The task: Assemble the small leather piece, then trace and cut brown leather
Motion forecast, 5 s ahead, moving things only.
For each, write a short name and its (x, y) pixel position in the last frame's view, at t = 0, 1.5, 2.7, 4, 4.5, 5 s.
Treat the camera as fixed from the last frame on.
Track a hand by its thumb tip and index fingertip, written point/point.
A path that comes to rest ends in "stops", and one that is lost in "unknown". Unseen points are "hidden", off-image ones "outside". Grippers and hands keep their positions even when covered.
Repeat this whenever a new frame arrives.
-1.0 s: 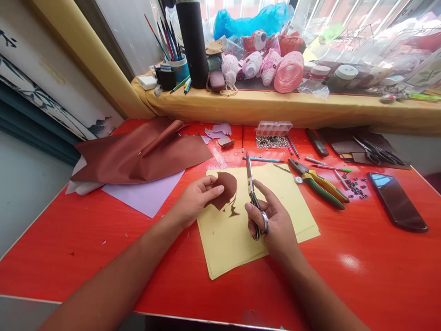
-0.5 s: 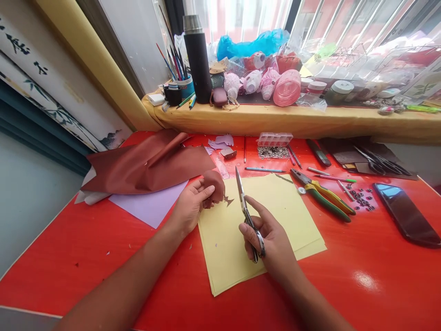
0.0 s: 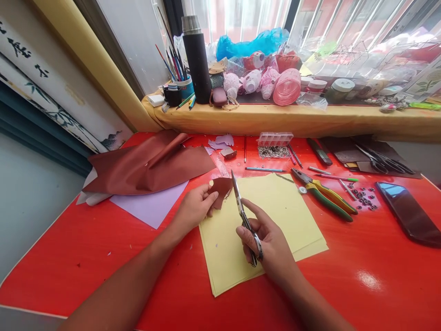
small brown leather piece: (222, 189) (199, 184) (204, 184) stops
metal scissors: (244, 219) (229, 234) (230, 230) stops
left hand: (221, 193)/(217, 194) (198, 171)/(191, 179) (204, 178)/(205, 178) (205, 178)/(205, 179) (206, 178)/(198, 186) (206, 178)/(196, 186)
right hand: (236, 223)/(239, 200) (221, 251)/(221, 214) (224, 250)/(223, 211) stops

